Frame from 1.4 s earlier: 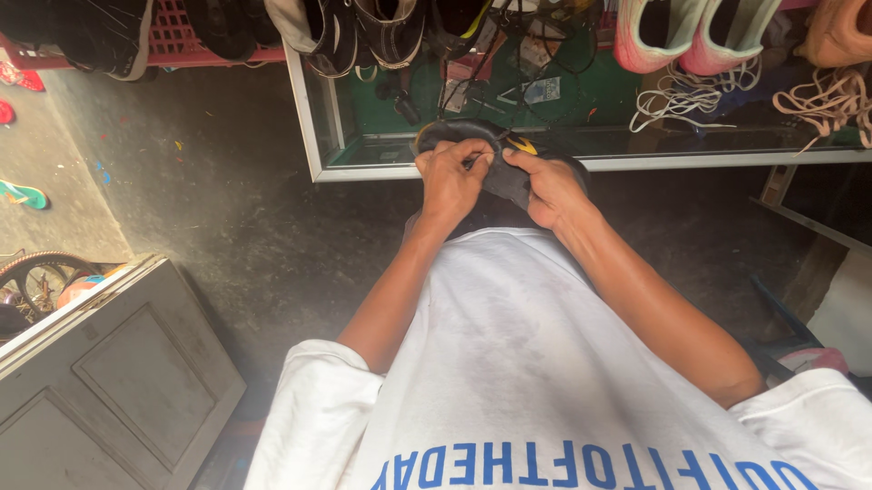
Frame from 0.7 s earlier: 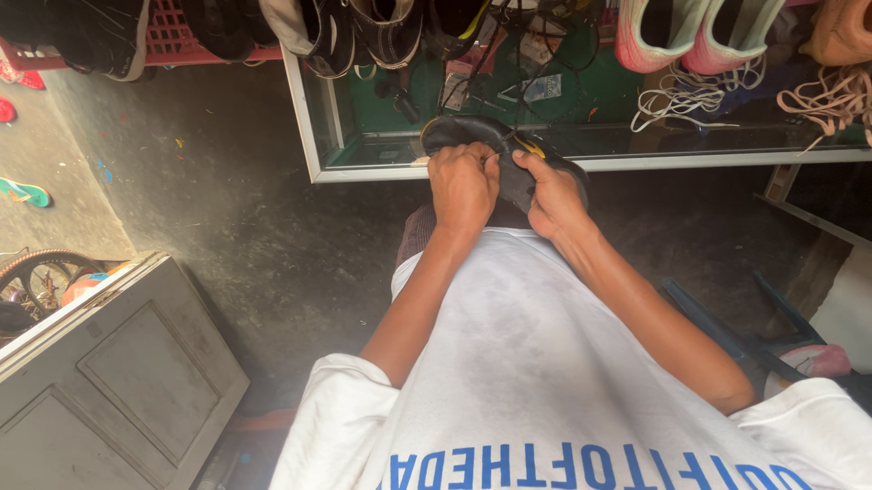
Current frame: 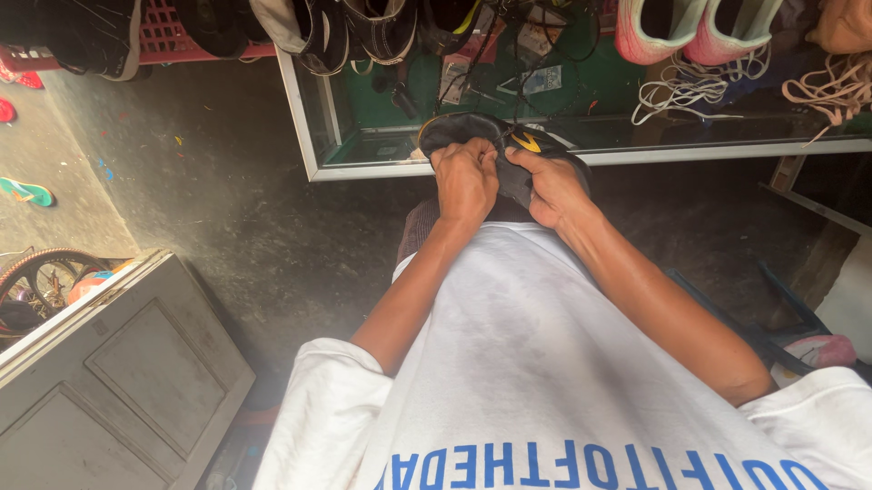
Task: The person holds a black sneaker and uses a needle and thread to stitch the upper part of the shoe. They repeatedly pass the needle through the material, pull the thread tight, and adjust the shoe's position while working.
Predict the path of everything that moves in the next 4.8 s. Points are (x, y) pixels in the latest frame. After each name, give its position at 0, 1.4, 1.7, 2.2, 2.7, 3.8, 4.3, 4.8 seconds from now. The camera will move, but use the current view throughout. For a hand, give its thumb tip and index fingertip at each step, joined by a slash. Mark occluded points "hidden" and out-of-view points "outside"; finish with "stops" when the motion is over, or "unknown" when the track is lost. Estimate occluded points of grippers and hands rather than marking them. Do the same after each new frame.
black sneaker with neon yellow lining: (504, 158) (505, 156) (506, 157) (507, 152) (504, 158) (522, 159) (524, 154) (511, 157)
right hand: (512, 152)/(508, 153) (516, 142)/(510, 147) (512, 145)/(508, 149) (515, 149)/(511, 147) (522, 146)/(518, 145) (510, 171)/(508, 166) (518, 162)/(514, 166) (519, 158)/(514, 157)

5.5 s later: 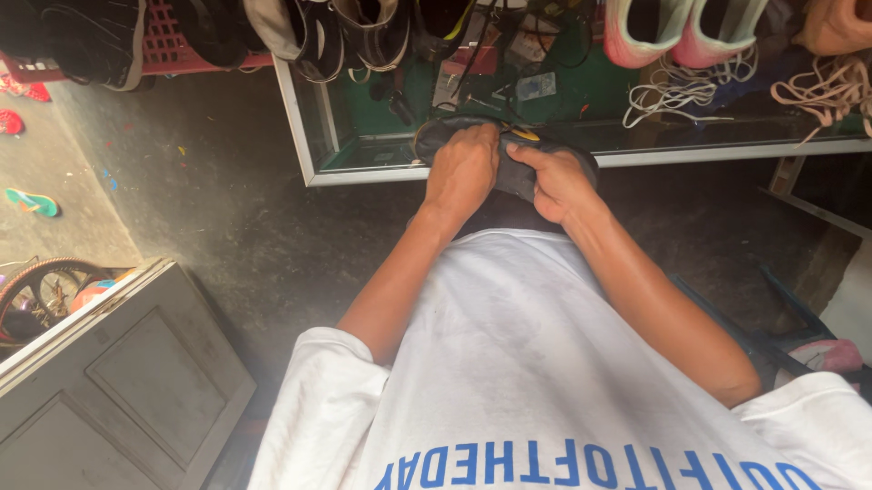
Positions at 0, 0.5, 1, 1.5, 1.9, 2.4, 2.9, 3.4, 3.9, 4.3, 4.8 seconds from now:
left hand: (493, 147)/(490, 142) (483, 144)/(480, 138) (480, 157)/(478, 152) (484, 155)/(479, 155) (488, 148)/(484, 146) (481, 159)/(479, 157) (479, 150)/(477, 153) (475, 153)/(479, 149) (487, 148)/(486, 145) (480, 144)/(481, 143) (480, 140)/(481, 137)
right hand: (512, 149)/(506, 151) (509, 149)/(503, 151) (508, 143)/(503, 150) (506, 146)/(501, 148) (504, 147)/(500, 147) (504, 146)/(499, 148) (504, 149)/(499, 147) (503, 150)/(499, 149) (528, 175)/(540, 144) (502, 165)/(499, 133) (496, 153)/(493, 136)

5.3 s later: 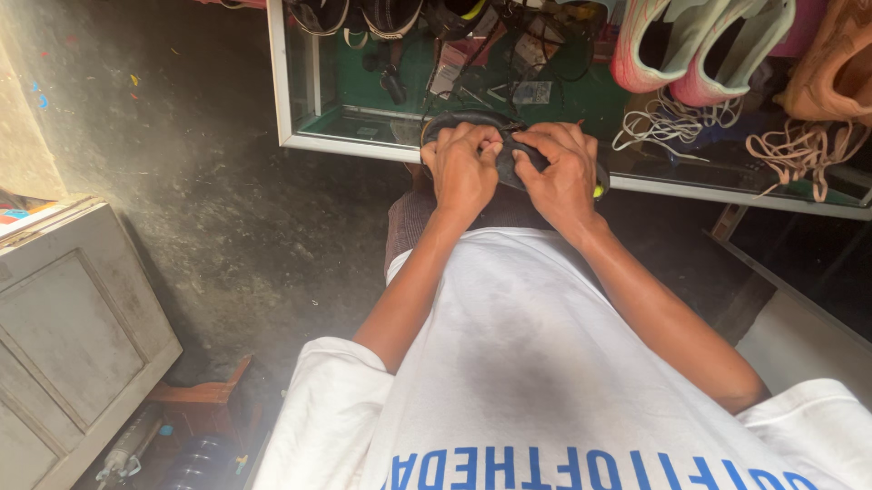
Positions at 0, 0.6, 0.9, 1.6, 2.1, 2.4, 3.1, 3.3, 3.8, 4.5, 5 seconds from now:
black sneaker with neon yellow lining: (508, 155) (508, 162) (507, 160) (507, 158) (504, 165) (506, 165) (512, 139) (519, 137) (498, 122) (506, 120) (495, 117)
black lace-like thread: (504, 133) (503, 141) (502, 143) (507, 141) (506, 142) (515, 140) (534, 137) (537, 151) (555, 163) (521, 148) (548, 170)
left hand: (497, 146)/(499, 143) (496, 147)/(498, 145) (494, 144)/(498, 138) (499, 146)/(497, 140) (497, 146)/(497, 139) (504, 172)/(485, 138) (509, 198)/(475, 127) (485, 174)/(469, 122) (464, 173)/(443, 119) (466, 169)/(458, 121) (465, 170)/(452, 123)
right hand: (515, 158)/(516, 140) (516, 158)/(513, 146) (510, 159)/(512, 144) (514, 151)/(516, 143) (513, 144)/(517, 137) (525, 139)/(525, 139) (543, 138)/(543, 142) (548, 149)/(547, 152) (598, 183)/(593, 188) (525, 152)/(531, 156) (580, 205)/(587, 202)

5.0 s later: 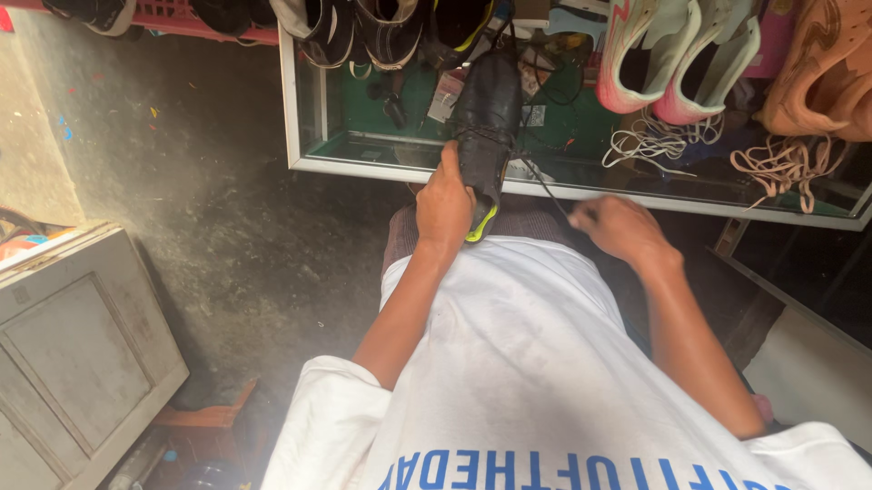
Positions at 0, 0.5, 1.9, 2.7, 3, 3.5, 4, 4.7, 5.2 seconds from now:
black lace-like thread: (544, 186) (510, 166) (514, 157) (583, 187) (527, 131) (544, 122) (494, 156) (527, 151) (530, 166)
left hand: (464, 187)/(450, 142) (464, 187)/(453, 141) (462, 194)/(450, 147) (457, 208)/(451, 155) (538, 175)/(537, 165) (444, 163)/(447, 160) (499, 158)/(496, 153) (479, 201)/(476, 193) (464, 176)/(474, 188)
right hand: (575, 219)/(582, 216) (508, 160)/(518, 157) (516, 154)/(525, 148) (613, 149)/(605, 119) (537, 129)/(529, 113) (627, 98)/(625, 85) (494, 160)/(485, 148) (536, 144)/(537, 140) (542, 155)/(537, 152)

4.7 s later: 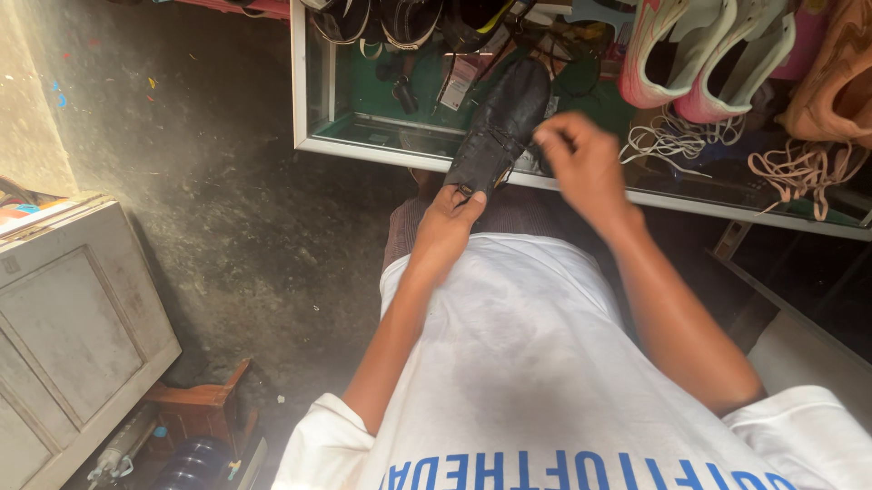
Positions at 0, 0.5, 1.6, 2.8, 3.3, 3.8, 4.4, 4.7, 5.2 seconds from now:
black sneaker with neon yellow lining: (499, 133) (500, 127) (504, 118) (490, 124) (488, 125) (482, 130) (481, 133) (480, 138) (481, 144)
black lace-like thread: (531, 144) (533, 160) (523, 145) (519, 121) (490, 141) stops
left hand: (480, 193)/(477, 185) (466, 167)/(475, 180) (469, 158)/(480, 162) (462, 155)/(476, 159) (467, 157)/(480, 162) (469, 155)/(480, 158) (470, 159)/(484, 169) (475, 157)/(484, 176) (477, 156)/(476, 186)
right hand: (541, 137)/(543, 134) (546, 149)/(541, 146) (517, 148)/(525, 145) (521, 117)/(522, 113) (493, 144)/(495, 141) stops

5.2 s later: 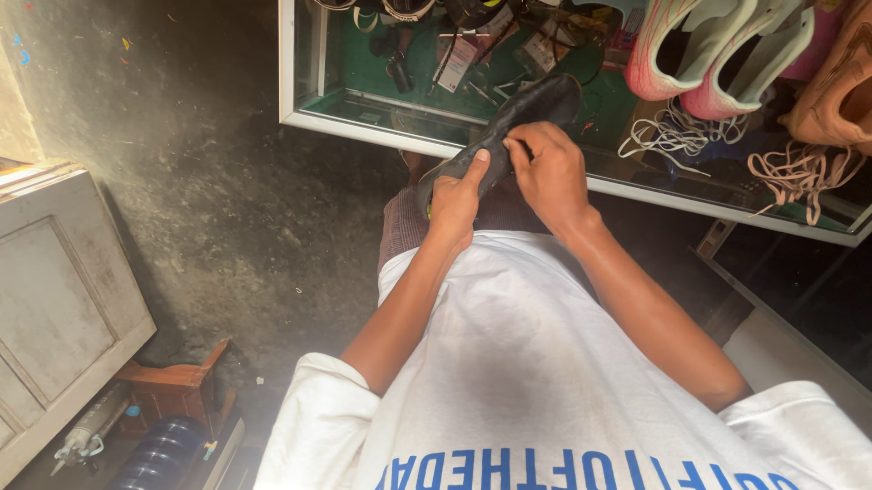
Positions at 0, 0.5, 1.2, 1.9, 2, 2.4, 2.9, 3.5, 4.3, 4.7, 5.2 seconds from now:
black sneaker with neon yellow lining: (496, 143) (494, 142) (493, 144) (492, 146) (493, 147) (492, 145) (496, 148) (494, 150) (489, 159) stops
black lace-like thread: (504, 140) (501, 140) (503, 130) (494, 128) (494, 129) (488, 124) (493, 129) (491, 134) (485, 142) stops
left hand: (483, 152)/(480, 182) (482, 153)/(485, 179) (454, 164)/(442, 144) (479, 145)/(485, 127) (478, 144)/(486, 127) (474, 137)/(478, 122) (486, 140)/(487, 127) (483, 138)/(485, 129) (475, 141)/(472, 138) stops
right hand: (508, 142)/(512, 137) (506, 142)/(507, 142) (501, 133)/(505, 131) (501, 132)/(504, 129) (503, 132)/(503, 126) (503, 125)/(500, 122) (508, 132)/(502, 127) (504, 137)/(503, 129) (491, 144)/(492, 143) (489, 146)/(489, 142) (496, 147)/(497, 137)

